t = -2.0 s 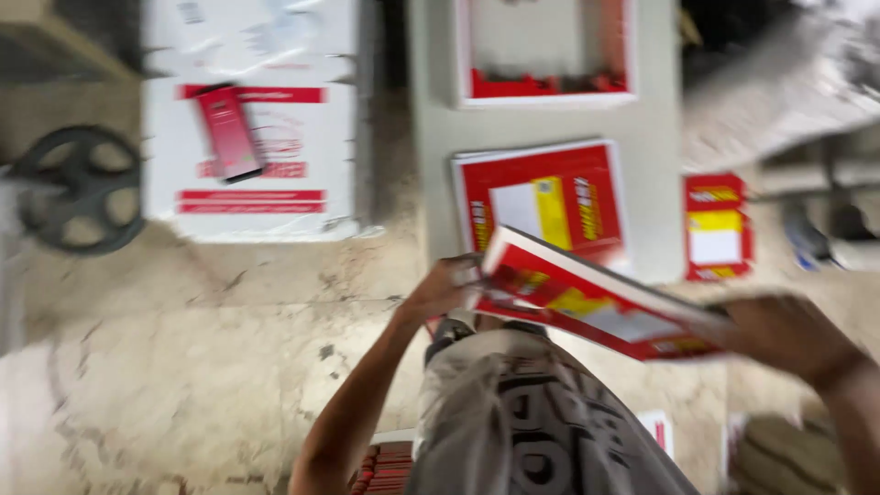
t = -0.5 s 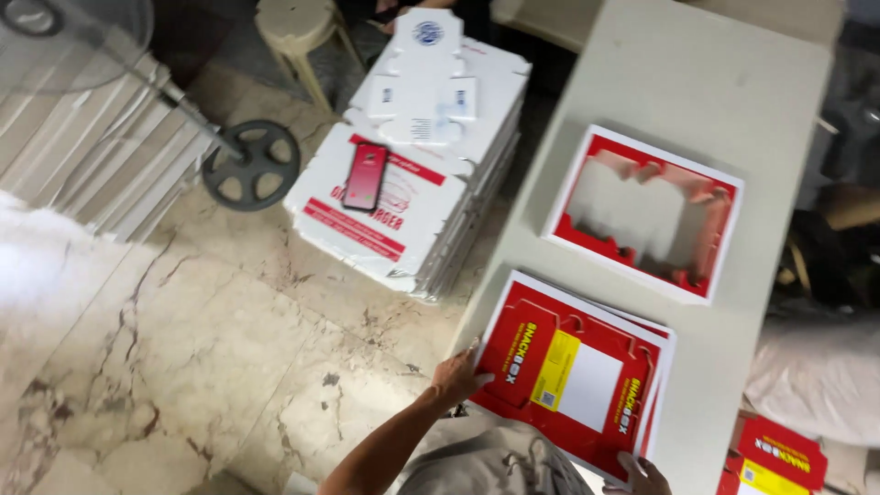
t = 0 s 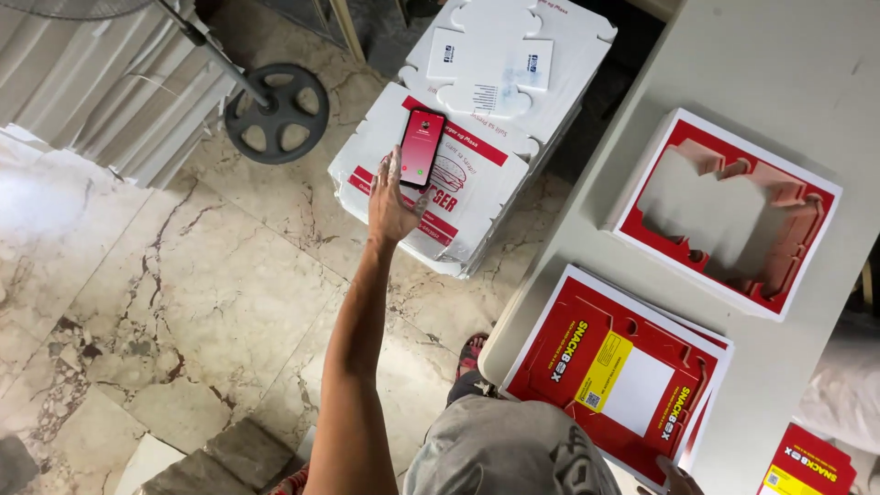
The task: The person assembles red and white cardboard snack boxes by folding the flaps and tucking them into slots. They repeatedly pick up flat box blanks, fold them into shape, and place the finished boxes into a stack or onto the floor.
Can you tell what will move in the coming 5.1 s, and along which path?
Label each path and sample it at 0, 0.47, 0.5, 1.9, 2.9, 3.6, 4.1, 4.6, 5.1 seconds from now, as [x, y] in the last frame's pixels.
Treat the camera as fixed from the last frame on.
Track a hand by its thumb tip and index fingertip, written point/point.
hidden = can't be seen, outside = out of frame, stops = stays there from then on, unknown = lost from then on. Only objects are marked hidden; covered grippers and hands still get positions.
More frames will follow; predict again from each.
bunch of red snack box blanks: [619, 378] [617, 378] [617, 378] [614, 377] [589, 362] [604, 373] stops
left hand: [432, 191]/[396, 146] [430, 187]/[397, 142] [430, 187]/[397, 142] [428, 155]/[423, 95] [633, 452]/[660, 418] [629, 462]/[657, 416] [631, 457]/[665, 425] [624, 443]/[672, 419] [618, 432]/[670, 426]
right hand: [655, 443]/[665, 460] [658, 445]/[668, 461] [658, 445]/[668, 461] [654, 440]/[662, 453] [636, 438]/[643, 449] [653, 472]/[638, 473] [635, 470]/outside [648, 468]/[626, 470] [652, 455]/[633, 473]

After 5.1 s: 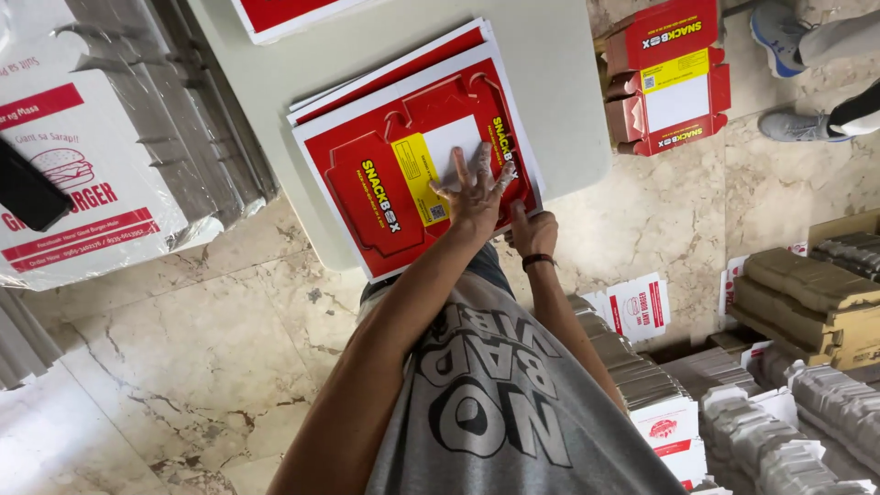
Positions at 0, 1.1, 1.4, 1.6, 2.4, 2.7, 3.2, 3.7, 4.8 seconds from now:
bunch of red snack box blanks: [426, 173] [433, 172] [432, 173] [433, 170] [441, 179] [444, 183] [442, 183] [441, 187] [441, 176]
left hand: [474, 213]/[507, 164] [436, 231]/[451, 176] [432, 227]/[454, 175] [429, 221]/[454, 172] [346, 169]/[321, 114] [354, 159]/[339, 116] [358, 159]/[342, 114] [346, 157]/[335, 123] outside
right hand: [510, 203]/[512, 229] [458, 232]/[452, 254] [451, 231]/[448, 269] [457, 236]/[447, 262] [542, 204]/[559, 198] [531, 205]/[542, 196] [533, 205]/[544, 196] [530, 201]/[542, 188] outside

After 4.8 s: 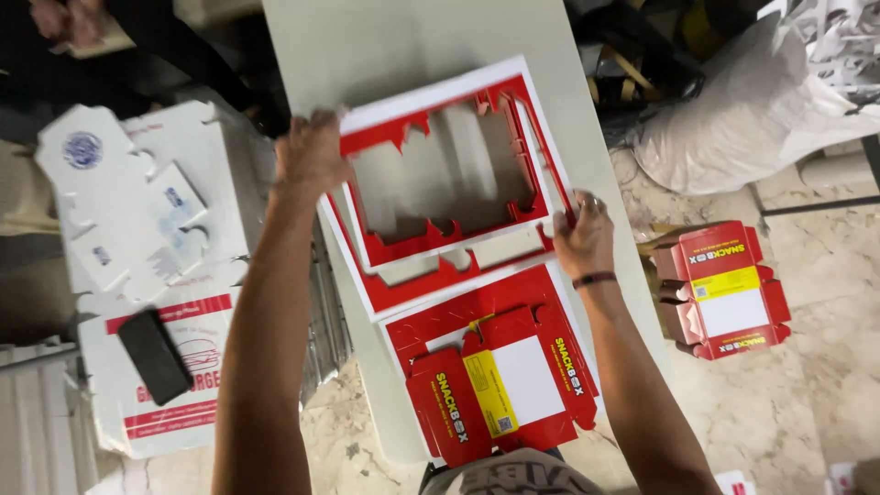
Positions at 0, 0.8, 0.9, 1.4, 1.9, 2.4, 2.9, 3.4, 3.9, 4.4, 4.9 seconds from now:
bunch of red snack box blanks: [500, 388] [500, 388] [500, 388] [500, 388] [500, 388] [500, 388] [507, 393] [478, 408] [774, 370] [732, 300] [720, 294]
red and white cardboard offcut frame: [443, 190] [443, 179] [442, 179] [445, 172] [451, 176] [435, 169] stops
left hand: [349, 166]/[346, 124] [361, 141]/[358, 117] [360, 141]/[355, 114] [367, 149]/[358, 91] [346, 141]/[362, 105] [377, 156]/[347, 101] [456, 430]/[415, 401] [418, 456]/[401, 427] [771, 318]/[755, 287] [693, 252]/[713, 224] [670, 255]/[685, 228]
right hand: [560, 221]/[576, 204] [538, 205]/[552, 206] [536, 203]/[551, 202] [514, 113]/[511, 62] [504, 93]/[494, 82] unknown

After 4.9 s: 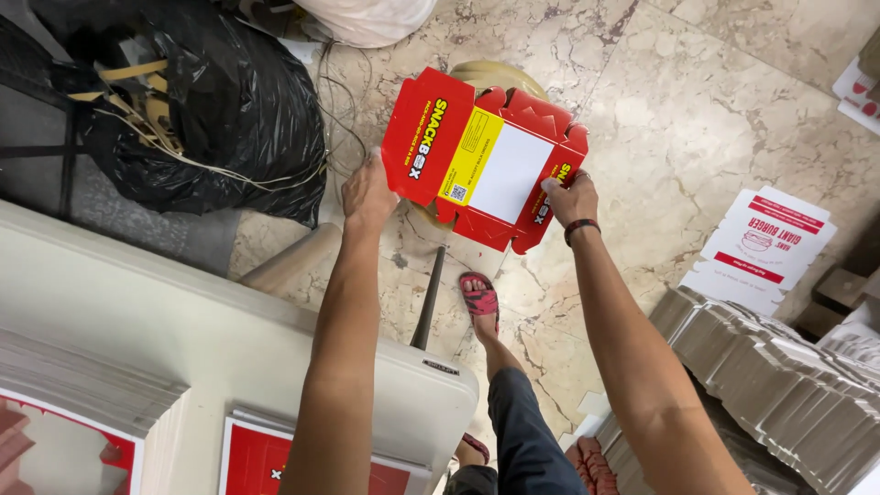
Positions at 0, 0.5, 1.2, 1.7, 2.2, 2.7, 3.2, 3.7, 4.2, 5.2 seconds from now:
bunch of red die-cut snack box sheets: [323, 467] [323, 467] [342, 458] [337, 461] [337, 464] [332, 470] [340, 484] [331, 489] [335, 478] outside
left hand: [392, 195]/[375, 151] [345, 491]/[290, 494] outside outside outside outside outside outside outside outside
right hand: [543, 180]/[563, 172] [530, 343]/[531, 333] [397, 463]/[412, 433] [396, 464]/[412, 437] [391, 474]/[402, 447] outside/[383, 478] outside outside/[390, 491] [400, 493]/[412, 449] outside

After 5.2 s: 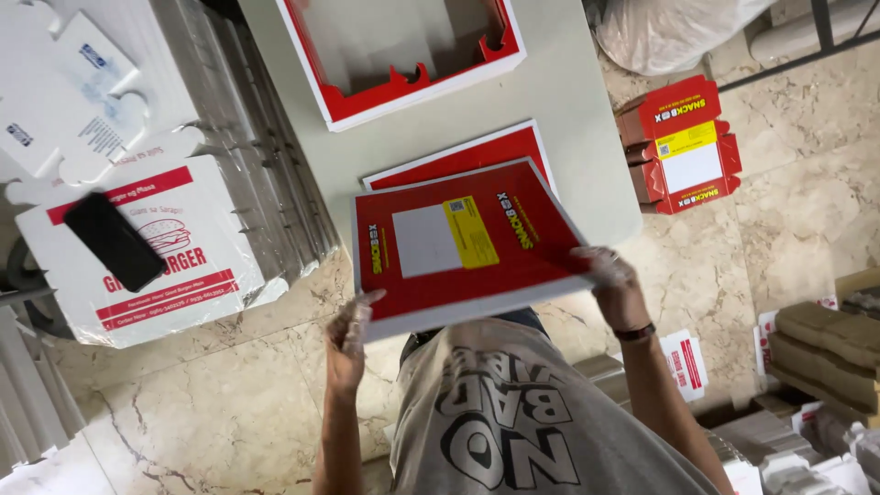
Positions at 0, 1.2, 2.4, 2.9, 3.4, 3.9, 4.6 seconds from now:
left hand: [360, 313]/[373, 290] [488, 288]/[472, 237] [512, 260]/[538, 226] [497, 263]/[517, 212] [493, 261]/[524, 214] [485, 270]/[524, 232] [494, 275]/[527, 228]
right hand: [587, 256]/[580, 238] [540, 279]/[526, 277] [526, 194]/[544, 219] [519, 160]/[531, 185] [599, 180]/[597, 191] [515, 273]/[516, 273] [525, 268]/[525, 268]

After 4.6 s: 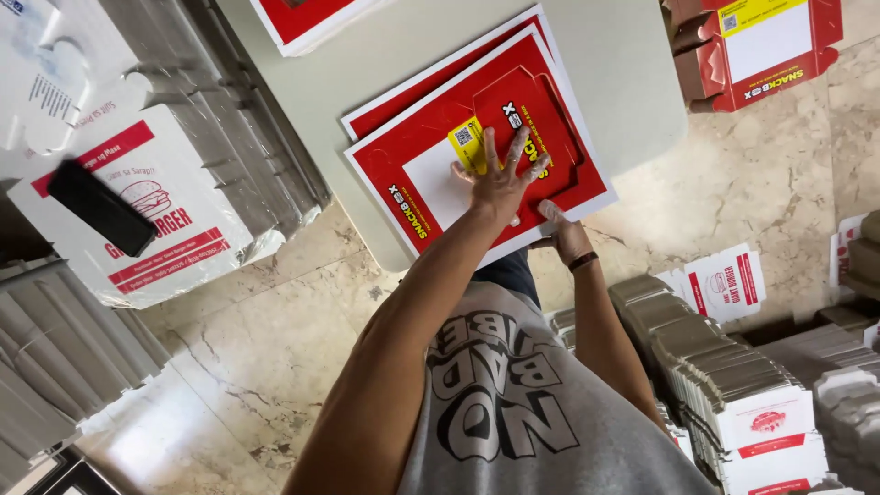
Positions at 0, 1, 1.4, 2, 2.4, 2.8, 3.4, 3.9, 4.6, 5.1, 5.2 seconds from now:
bunch of red die-cut snack box sheets: [480, 155] [476, 148] [480, 159] [483, 157] [485, 153] [490, 144] [491, 147] [496, 145] [499, 145] [533, 181] [553, 186]
left hand: [506, 213]/[542, 155] [502, 192]/[543, 149] [508, 202]/[542, 152] [484, 215]/[521, 172] [460, 252]/[468, 191] [451, 231]/[479, 178] [434, 215]/[466, 159] [451, 224]/[470, 157] [435, 172]/[397, 118] [430, 152]/[394, 119] [437, 150]/[398, 113]
right hand: [541, 203]/[544, 201] [523, 222]/[527, 220] [548, 216]/[556, 206] [519, 226]/[514, 243] [501, 223]/[507, 235] [476, 244]/[483, 241] [464, 269]/[469, 246] [459, 266]/[460, 270] [486, 228]/[492, 231] [572, 254]/[574, 260] [610, 254]/[616, 264]

